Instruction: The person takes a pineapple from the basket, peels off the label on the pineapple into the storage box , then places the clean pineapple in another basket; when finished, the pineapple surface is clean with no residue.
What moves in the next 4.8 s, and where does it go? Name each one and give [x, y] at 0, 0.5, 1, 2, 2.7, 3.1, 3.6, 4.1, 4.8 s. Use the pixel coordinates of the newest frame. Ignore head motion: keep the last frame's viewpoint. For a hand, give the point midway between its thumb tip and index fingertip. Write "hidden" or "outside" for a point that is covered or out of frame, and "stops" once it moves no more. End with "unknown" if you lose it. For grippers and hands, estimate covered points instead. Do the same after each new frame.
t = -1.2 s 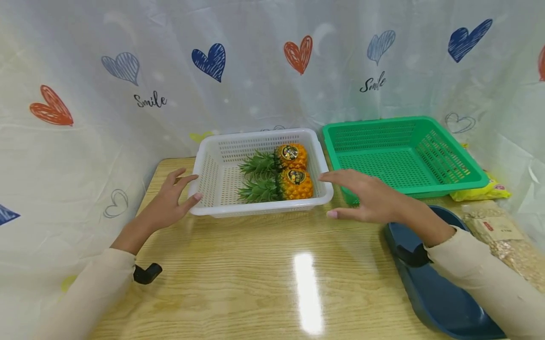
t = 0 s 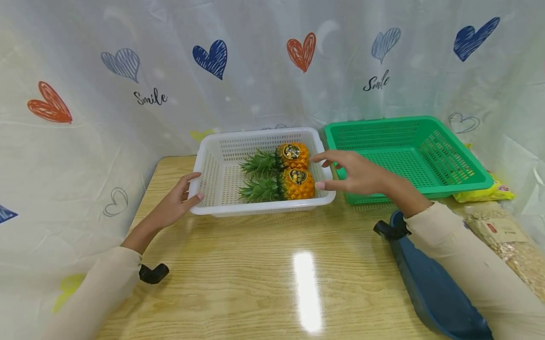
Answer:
right hand: [313, 172] [306, 164] [302, 157] [287, 146] [282, 148] [280, 153] stops

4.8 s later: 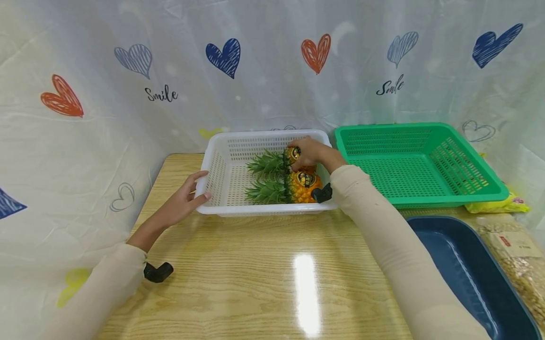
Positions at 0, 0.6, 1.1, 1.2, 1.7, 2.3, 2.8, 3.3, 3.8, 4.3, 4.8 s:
small orange pineapple: [287, 159] [286, 159] [288, 155] [289, 153] [291, 143] [300, 149] [308, 164] [312, 186] [319, 211] [320, 240] [317, 255]
round black and yellow label: [295, 152] [294, 152] [297, 146] [299, 144] [306, 135] [318, 140] [327, 155] [335, 177] [341, 202] [345, 230] [337, 245]
right hand: [286, 157] [286, 157] [288, 152] [289, 149] [292, 138] [301, 143] [309, 159] [315, 181] [321, 206] [322, 234] [320, 249]

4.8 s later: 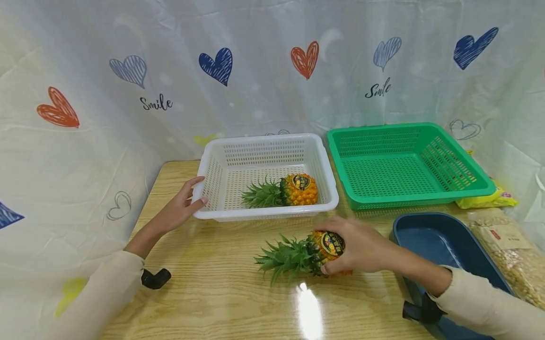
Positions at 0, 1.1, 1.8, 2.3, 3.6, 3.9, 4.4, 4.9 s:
left hand: [203, 187] [197, 186] [232, 208] [275, 239] [294, 255] stops

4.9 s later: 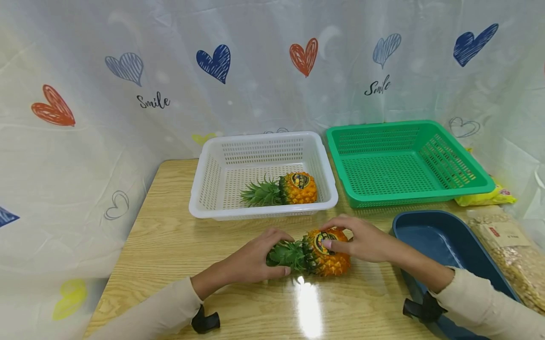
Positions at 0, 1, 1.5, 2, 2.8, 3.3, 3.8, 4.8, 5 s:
round black and yellow label: [325, 243] [325, 242] [326, 242] [328, 241] [340, 238] [358, 238] [387, 239] [416, 239] [414, 243]
right hand: [318, 238] [321, 237] [324, 238] [327, 240] [338, 237] [357, 234] [385, 232] [414, 231] [411, 233]

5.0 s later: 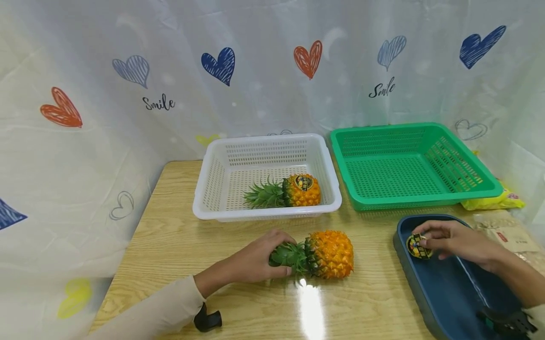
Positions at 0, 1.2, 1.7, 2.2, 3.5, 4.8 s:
right hand: [416, 237] [413, 232] [420, 226] [409, 222] [336, 232] [315, 247]

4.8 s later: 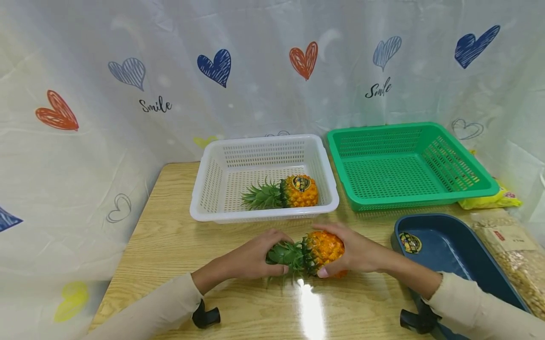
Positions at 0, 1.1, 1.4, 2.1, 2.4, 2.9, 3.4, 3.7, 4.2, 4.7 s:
small orange pineapple: [310, 255] [311, 255] [316, 254] [340, 241] [355, 232] [368, 219] [375, 205] [383, 191] [389, 173] [393, 161]
left hand: [291, 256] [293, 257] [292, 255] [280, 238] [271, 226] [265, 217] stops
right hand: [313, 248] [316, 248] [321, 247] [350, 231] [365, 223] [381, 209] [387, 194] [394, 182] [400, 165] [403, 153]

